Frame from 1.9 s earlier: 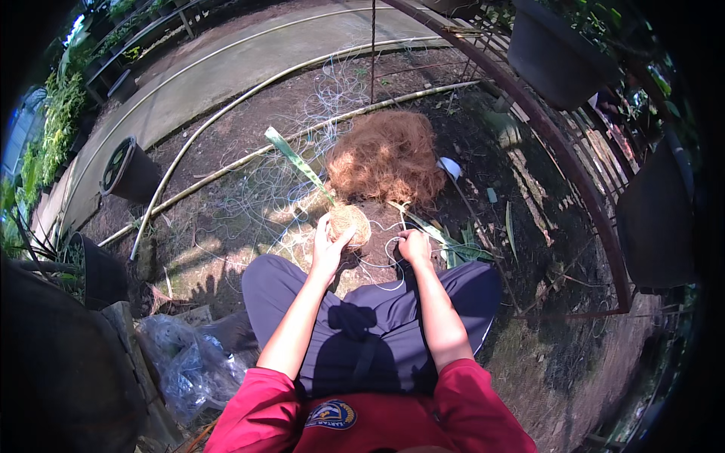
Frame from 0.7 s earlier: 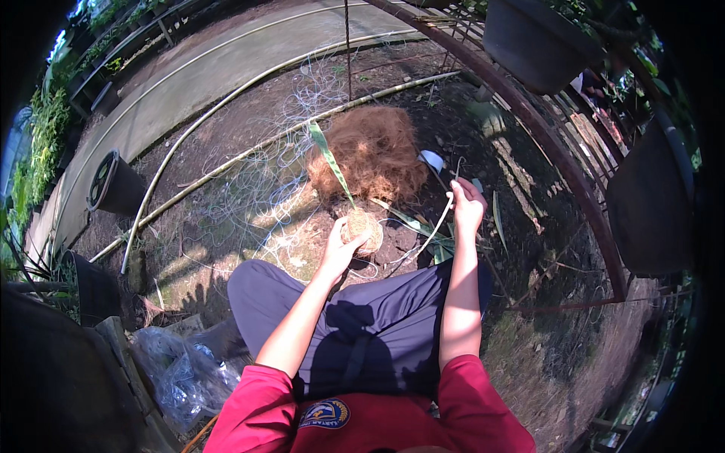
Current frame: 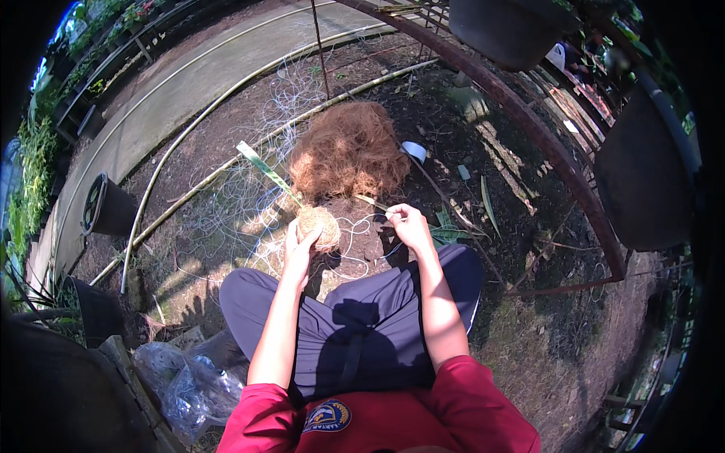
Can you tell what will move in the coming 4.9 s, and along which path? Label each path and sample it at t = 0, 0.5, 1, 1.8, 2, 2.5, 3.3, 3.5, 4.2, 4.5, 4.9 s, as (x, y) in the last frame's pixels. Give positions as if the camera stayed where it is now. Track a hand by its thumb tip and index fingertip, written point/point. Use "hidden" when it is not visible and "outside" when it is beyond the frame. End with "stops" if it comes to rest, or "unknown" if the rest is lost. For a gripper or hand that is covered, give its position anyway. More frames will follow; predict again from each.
coconut fiber ball with a long green leaf: (318, 229) (328, 227) (319, 222) (346, 249) (348, 246) (334, 243) (327, 241) (323, 237) (327, 237) (347, 261) (339, 257)
white string: (358, 229) (350, 256) (354, 232) (361, 227) (363, 219) (356, 229) (344, 249) (334, 261) (358, 275) (324, 234) (333, 231)
left hand: (324, 226)/(317, 212) (325, 226)/(317, 211) (311, 220)/(308, 212) (342, 245)/(343, 226) (340, 244)/(338, 227) (327, 236)/(321, 228) (319, 229)/(320, 213) (306, 221)/(312, 210) (308, 224)/(327, 215) (352, 267)/(354, 238) (341, 252)/(338, 232)
right hand: (385, 216)/(385, 213) (353, 240)/(344, 226) (333, 260)/(325, 255) (368, 222)/(361, 222) (376, 207)/(366, 207) (348, 220)/(344, 224) (347, 248)/(342, 246) (346, 268)/(339, 263) (354, 261)/(353, 270) (351, 221)/(346, 227) (352, 225)/(347, 227)

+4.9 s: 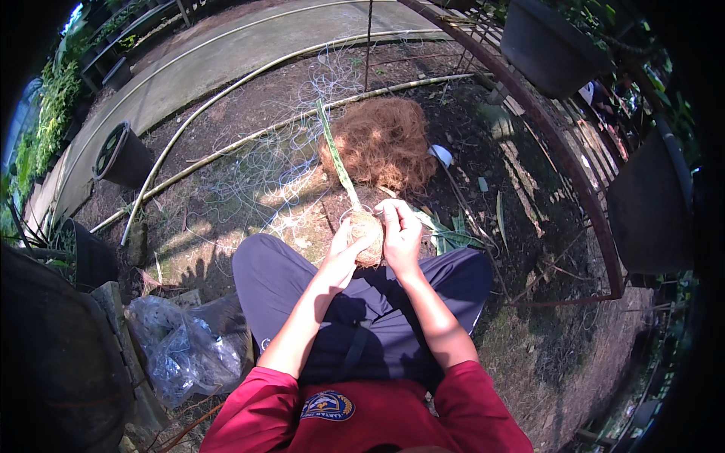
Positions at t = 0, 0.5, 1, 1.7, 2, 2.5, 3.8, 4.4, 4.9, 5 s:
coconut fiber ball with a long green leaf: (364, 238) (357, 226) (366, 226) (359, 235) (354, 217) (365, 226) (366, 242) (352, 227) stops
white string: (365, 211) (369, 245) (387, 247) (371, 210) (367, 239) (360, 252) hidden (357, 256) (361, 258) (364, 256)
left hand: (367, 232)/(366, 214) (349, 216)/(354, 205) (353, 210)/(368, 207) (362, 234)/(354, 212) (352, 218)/(347, 203) (358, 234)/(350, 210) (373, 243)/(363, 216) (338, 212)/(344, 203) (343, 215)/(355, 211) (339, 214)/(353, 212)
right hand: (384, 208)/(378, 210) (377, 259)/(374, 249) (388, 253)/(381, 256) (383, 204)/(374, 210) (367, 248)/(361, 246) (361, 263)/(353, 259) (393, 210)/(384, 212) (364, 265)/(358, 260) (369, 262)/(365, 262) (369, 263)/(364, 266)

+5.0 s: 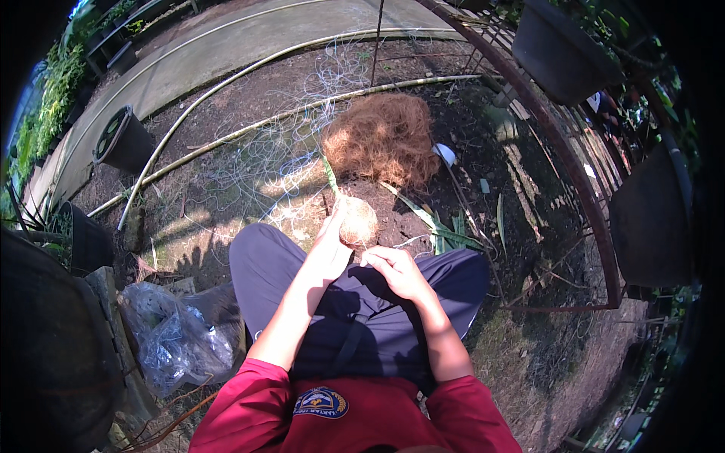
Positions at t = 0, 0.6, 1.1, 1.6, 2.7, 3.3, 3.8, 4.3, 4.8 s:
coconut fiber ball with a long green leaf: (356, 223) (369, 256) (369, 241) (356, 226) (352, 232) (354, 231) (351, 236) (352, 235) (356, 244)
left hand: (340, 208)/(355, 206) (355, 255)/(372, 236) (368, 245)/(365, 217) (348, 222)/(348, 206) (360, 232)/(349, 210) (349, 227)/(350, 213) (360, 236)/(348, 214) (375, 261)/(347, 207) (365, 259)/(358, 214)
right hand: (368, 258)/(363, 261) (389, 211)/(382, 217) (389, 216)/(383, 215) (374, 254)/(370, 249) (372, 241)/(366, 242) (367, 258)/(362, 256) (377, 248)/(373, 246) (381, 244)/(384, 233) (382, 242)/(381, 234)

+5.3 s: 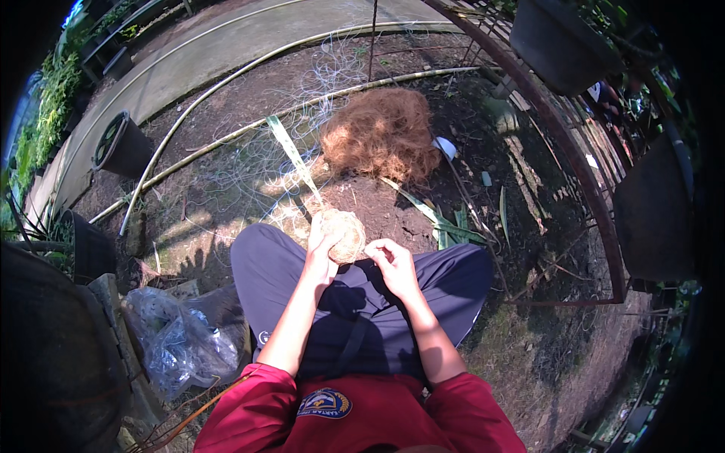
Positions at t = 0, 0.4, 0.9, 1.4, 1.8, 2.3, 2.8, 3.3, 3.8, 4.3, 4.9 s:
coconut fiber ball with a long green leaf: (341, 236) (369, 261) (362, 225) (379, 217) (340, 231) (351, 235) (340, 234) (342, 237) (343, 237) (335, 231) (358, 238)
white string: (362, 254) (390, 222) (388, 224) (387, 226) (385, 228) (373, 252) (368, 290) (387, 251) (375, 290) (349, 286) (348, 280)
left hand: (338, 233)/(335, 211) (374, 289)/(377, 229) (357, 222)/(355, 199) (357, 230)/(335, 194) (344, 225)/(342, 204) (363, 250)/(352, 210) (346, 241)/(336, 212) (345, 252)/(338, 221) (351, 247)/(341, 220) (329, 228)/(330, 215) (334, 227)/(347, 216)
right hand: (372, 251)/(369, 249) (397, 198)/(395, 196) (378, 226)/(380, 204) (373, 237)/(391, 197) (415, 212)/(400, 233) (389, 226)/(381, 248) (349, 289)/(350, 294) (420, 274)/(402, 292) (373, 296)/(374, 307) (349, 298)/(357, 305) (387, 239)/(382, 249)

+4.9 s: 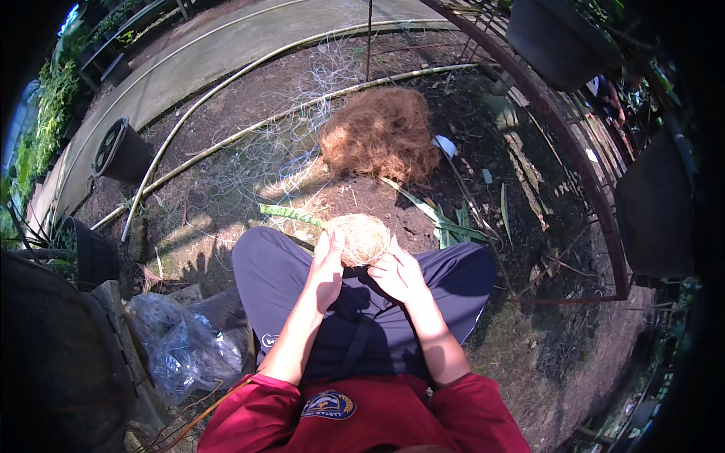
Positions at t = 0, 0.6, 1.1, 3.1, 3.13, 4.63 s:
coconut fiber ball with a long green leaf: (359, 239) (357, 223) (369, 253) (360, 251) (360, 251) (361, 241)
left hand: (334, 229)/(348, 218) (354, 218)/(354, 209) (351, 235)/(369, 229) (370, 264)/(360, 224) (370, 268)/(360, 224) (378, 259)/(361, 218)
right hand: (388, 239)/(383, 250) (359, 273)/(351, 274) (391, 239)/(383, 241) (378, 254)/(375, 246) (378, 253)/(375, 245) (385, 253)/(382, 242)

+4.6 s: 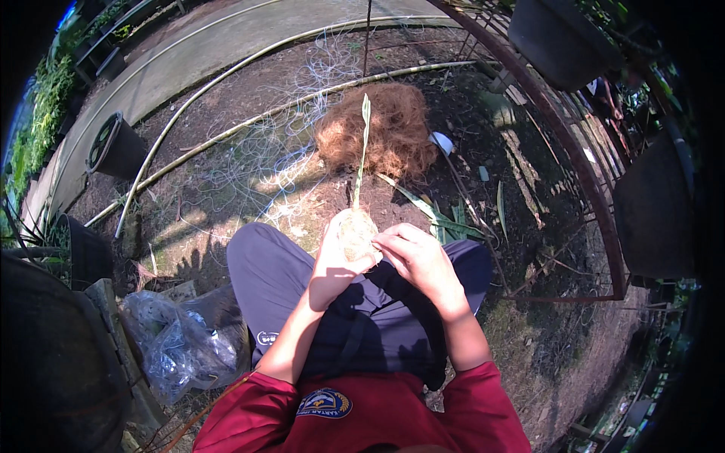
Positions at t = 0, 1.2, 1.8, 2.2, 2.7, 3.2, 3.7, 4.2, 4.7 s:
coconut fiber ball with a long green leaf: (357, 238) (357, 238) (356, 238) (354, 237) (355, 238) (354, 238) (354, 239) (358, 223) (395, 189)
left hand: (375, 256)/(357, 214) (373, 255)/(359, 218) (374, 254)/(357, 218) (373, 253)/(357, 217) (372, 253)/(357, 219) (372, 254)/(356, 218) (372, 253)/(357, 219) (375, 237)/(359, 204) (407, 198)/(389, 170)
right hand: (381, 250)/(379, 239) (380, 240)/(379, 232) (380, 238)/(378, 231) (376, 234)/(375, 228) (378, 237)/(376, 230) (375, 235)/(372, 234) (378, 239)/(376, 230) (386, 222)/(386, 215) (415, 195)/(413, 188)

